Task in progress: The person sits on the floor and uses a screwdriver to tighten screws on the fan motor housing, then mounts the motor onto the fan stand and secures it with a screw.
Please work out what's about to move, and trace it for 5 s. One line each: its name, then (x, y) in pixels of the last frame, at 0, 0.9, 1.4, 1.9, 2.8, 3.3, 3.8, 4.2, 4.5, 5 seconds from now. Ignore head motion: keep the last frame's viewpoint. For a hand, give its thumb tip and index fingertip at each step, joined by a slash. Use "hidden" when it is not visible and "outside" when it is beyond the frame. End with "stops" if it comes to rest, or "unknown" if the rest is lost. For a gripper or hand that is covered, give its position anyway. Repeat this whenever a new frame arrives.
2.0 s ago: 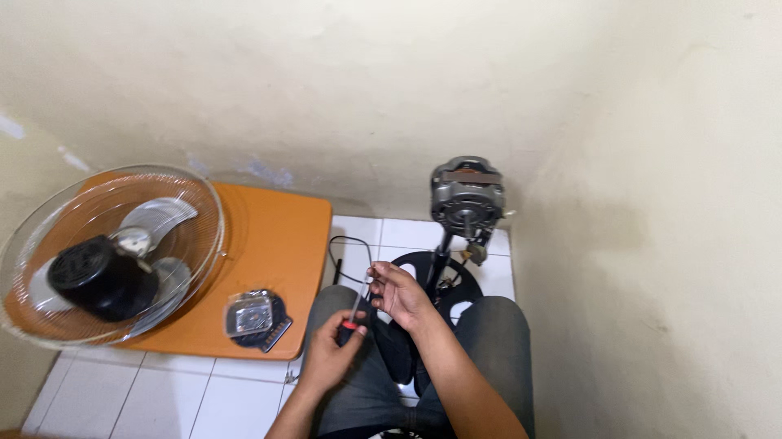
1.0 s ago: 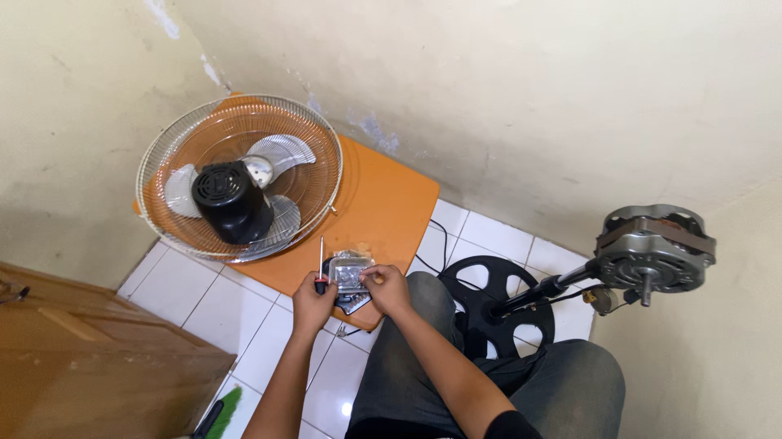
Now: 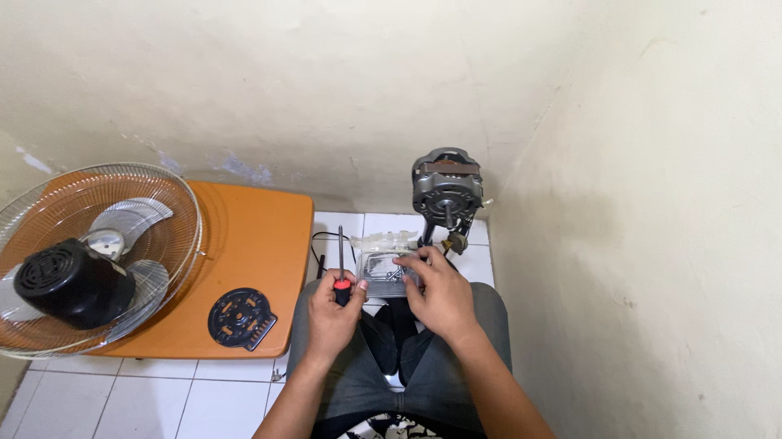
right hand: (404, 279)/(397, 263) (405, 297)/(401, 278) (407, 279)/(406, 275) (404, 283)/(404, 276) (408, 287)/(405, 278) (406, 284)/(398, 276) (405, 287)/(394, 282) (395, 289)/(392, 286) (393, 285)/(392, 284) (398, 289)/(391, 293)

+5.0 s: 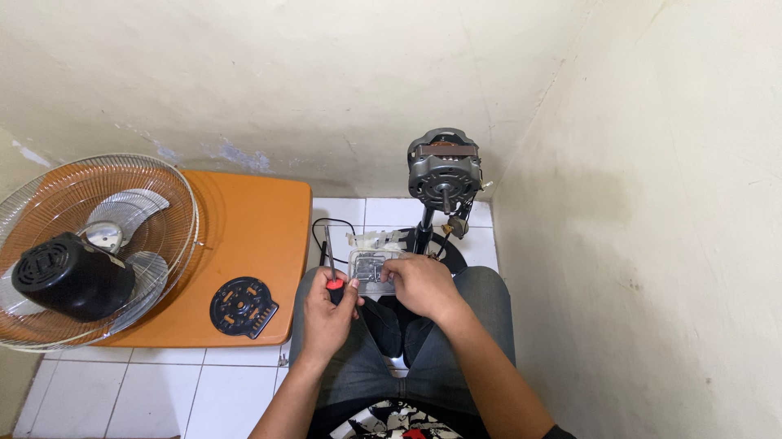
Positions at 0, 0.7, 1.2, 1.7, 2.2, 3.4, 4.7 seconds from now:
right hand: (394, 276)/(387, 279) (390, 278)/(384, 268) (389, 279)/(387, 273) (396, 268)/(397, 258) (397, 267)/(400, 263) (390, 276)/(388, 273) (391, 288)/(388, 283)

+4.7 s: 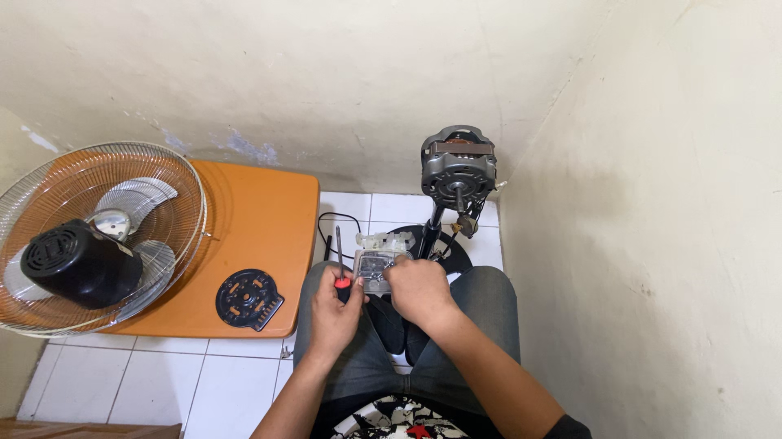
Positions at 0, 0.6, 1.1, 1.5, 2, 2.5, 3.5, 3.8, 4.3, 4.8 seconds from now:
red and black screwdriver: (341, 268) (340, 268) (336, 271) (330, 270) (327, 269) (322, 268) (258, 300) (226, 327) (211, 334) (333, 291)
clear plastic screw box: (380, 266) (378, 263) (374, 264) (371, 260) (368, 259) (363, 255) (290, 279) (242, 297) (231, 300) (231, 300)
small metal screw: hidden hidden hidden hidden hidden (357, 282) (344, 264) (307, 280) (290, 281) (353, 251)
left hand: (362, 280)/(352, 281) (362, 280)/(351, 282) (357, 279)/(349, 281) (353, 276)/(345, 278) (351, 276)/(342, 277) (347, 274)/(338, 277) (280, 297)/(273, 301) (242, 315)/(238, 322) (218, 316)/(224, 326) (333, 302)/(333, 286)
right hand: (399, 286)/(396, 281) (398, 272)/(392, 272) (392, 279)/(379, 276) (393, 278)/(369, 273) (382, 288)/(364, 280) (361, 286)/(359, 277) (352, 267)/(349, 263) (311, 281)/(309, 277) (297, 282)/(289, 281) (364, 250)/(356, 248)

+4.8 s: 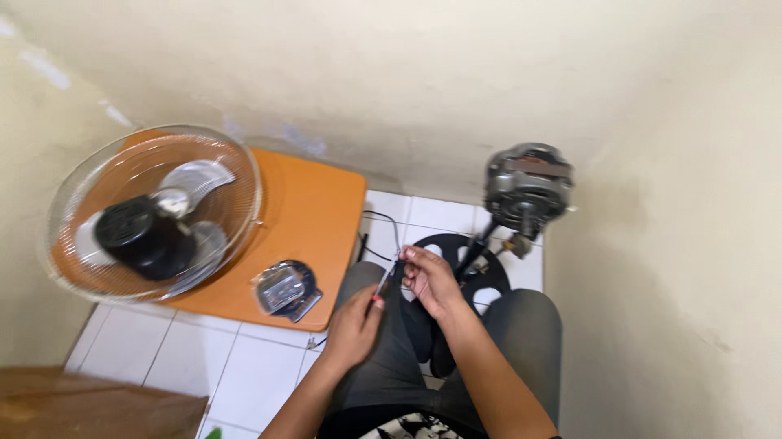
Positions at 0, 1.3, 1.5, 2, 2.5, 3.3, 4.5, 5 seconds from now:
red and black screwdriver: (379, 290) (470, 273) (469, 268) (470, 266) stops
small metal screw: (401, 252) (481, 231) (480, 223) (481, 221) (482, 217) hidden hidden hidden
left hand: (378, 301)/(379, 285) (471, 287)/(470, 266) (472, 278)/(472, 259) (475, 276)/(474, 256) (469, 271)/(471, 260) (473, 278)/(475, 257) stops
right hand: (412, 253)/(404, 249) (487, 233)/(479, 234) (486, 227)/(475, 226) (487, 224)/(477, 224) (492, 231)/(487, 226) (489, 222)/(480, 220) stops

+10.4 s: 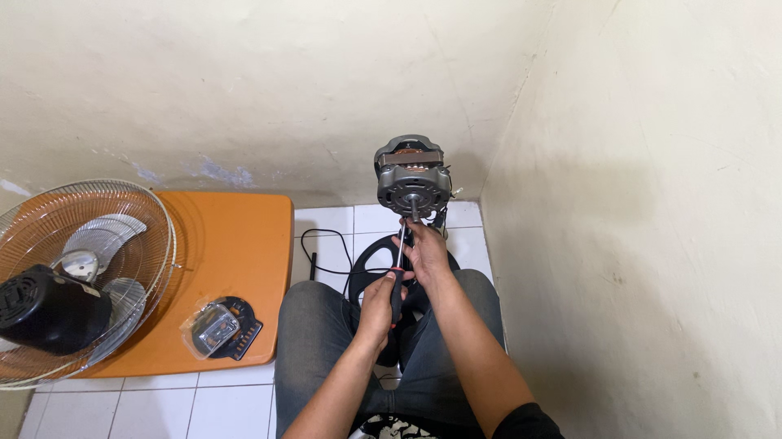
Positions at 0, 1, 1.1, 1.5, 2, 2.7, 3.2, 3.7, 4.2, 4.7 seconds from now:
red and black screwdriver: (398, 270) (399, 266) (399, 265) (400, 265) (398, 267) (399, 267) (397, 265) (399, 266) (401, 273) (376, 281)
left hand: (390, 273)/(412, 275) (391, 269)/(411, 272) (391, 269)/(411, 272) (400, 270)/(399, 273) (393, 270)/(405, 274) (398, 275)/(406, 277) (396, 273)/(406, 270) (398, 274)/(409, 274) (401, 282)/(410, 277) (394, 288)/(394, 290)
right hand: (411, 222)/(407, 219) (412, 219)/(409, 214) (412, 219)/(409, 214) (413, 219)/(410, 215) (414, 219)/(410, 214) (412, 220)/(410, 216) (412, 220)/(411, 217) (414, 219)/(412, 216) (415, 224)/(415, 221) (415, 247)/(411, 246)

